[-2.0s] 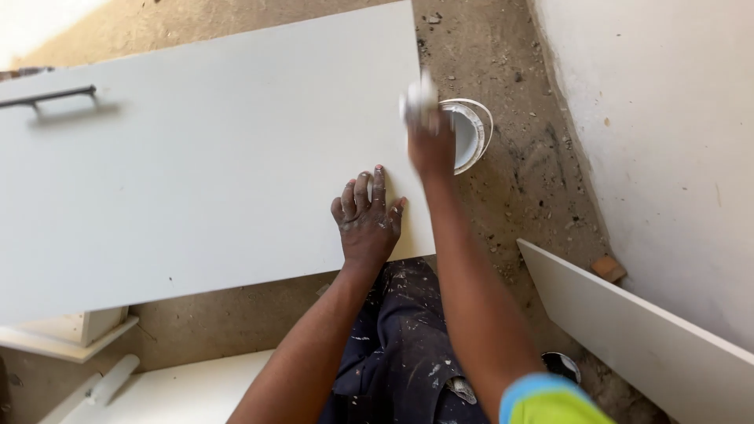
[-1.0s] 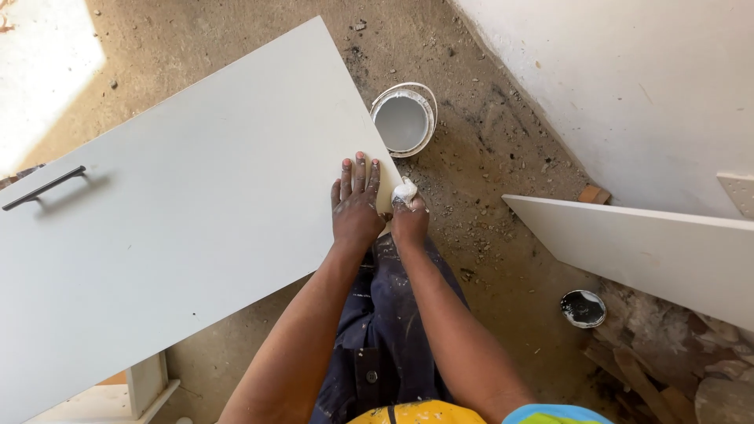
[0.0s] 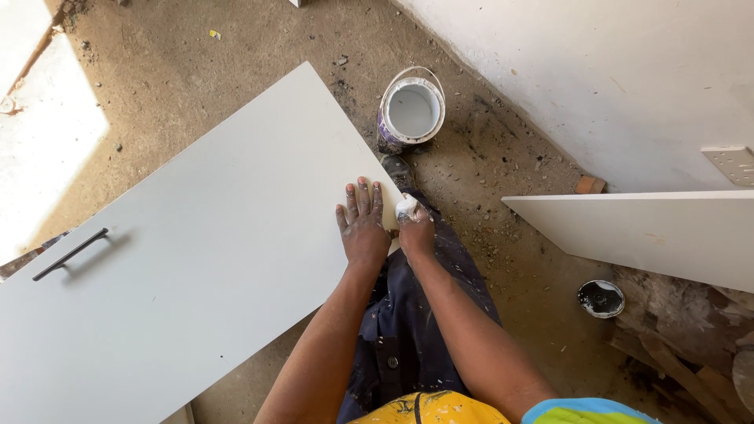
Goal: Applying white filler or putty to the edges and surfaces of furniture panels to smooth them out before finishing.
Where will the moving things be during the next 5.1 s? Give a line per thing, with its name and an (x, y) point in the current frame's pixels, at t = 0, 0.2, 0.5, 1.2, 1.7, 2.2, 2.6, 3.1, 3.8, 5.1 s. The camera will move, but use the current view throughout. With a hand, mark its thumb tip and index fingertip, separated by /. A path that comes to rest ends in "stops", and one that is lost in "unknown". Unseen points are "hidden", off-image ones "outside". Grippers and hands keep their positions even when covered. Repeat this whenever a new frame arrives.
white putty-soaked cloth wad: (406, 208) (407, 207) (419, 201) (410, 130) (421, 104) (407, 102) (409, 106) (410, 111) (408, 124) (403, 121)
left hand: (394, 233)/(375, 185) (397, 233)/(375, 185) (398, 225)/(377, 184) (334, 82)/(309, 58) (387, 110)/(387, 99) (433, 152)/(428, 146) (429, 160)/(419, 156) stops
right hand: (395, 208)/(405, 200) (397, 208)/(404, 200) (411, 207)/(420, 200) (410, 125)/(404, 120) (421, 103)/(423, 102) (407, 109)/(409, 103) (412, 110)/(414, 111) (411, 104)/(410, 110) (409, 120)/(410, 118) (402, 119)/(403, 122)

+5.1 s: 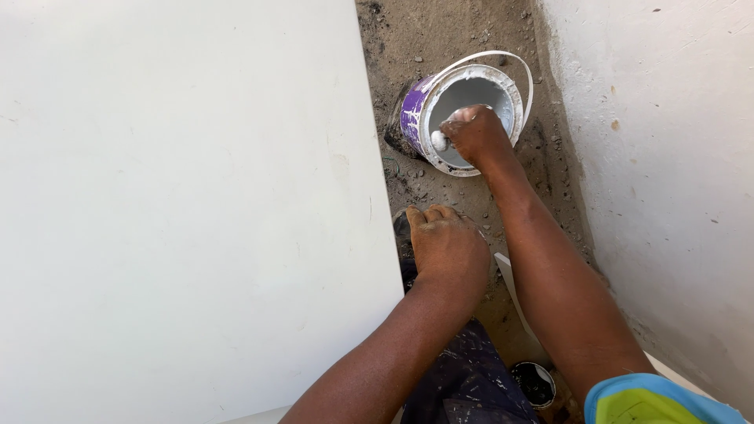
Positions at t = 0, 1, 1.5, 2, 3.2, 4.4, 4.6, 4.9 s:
white putty-soaked cloth wad: (444, 137) (449, 161) (456, 197) (461, 213) (405, 106) outside (407, 114) (407, 201)
left hand: (466, 239)/(452, 224) (464, 222)/(454, 215) (379, 128)/(306, 57) outside outside/(149, 6) outside/(185, 29) stops
right hand: (444, 134)/(442, 138) (452, 164)/(448, 163) (471, 176)/(449, 173) (489, 192)/(440, 182) (411, 108)/(392, 113) outside (411, 111)/(399, 127) (407, 200)/(398, 203)

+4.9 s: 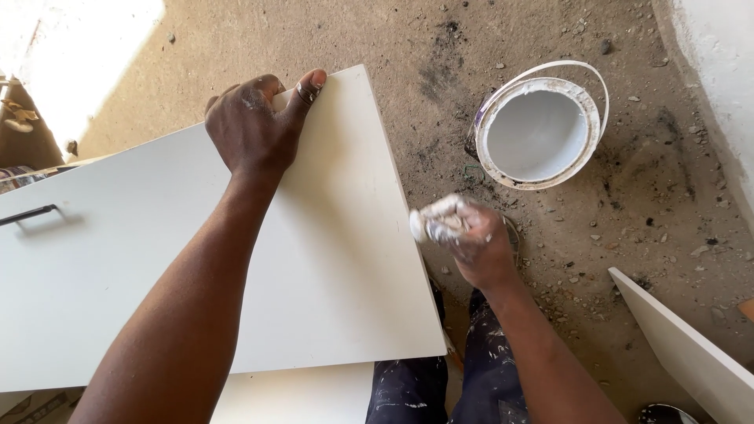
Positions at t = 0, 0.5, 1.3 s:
white putty-soaked cloth wad: (432, 224) (397, 21) (422, 208)
right hand: (429, 224)/(427, 225) (405, 22)/outside (418, 210)/(418, 211)

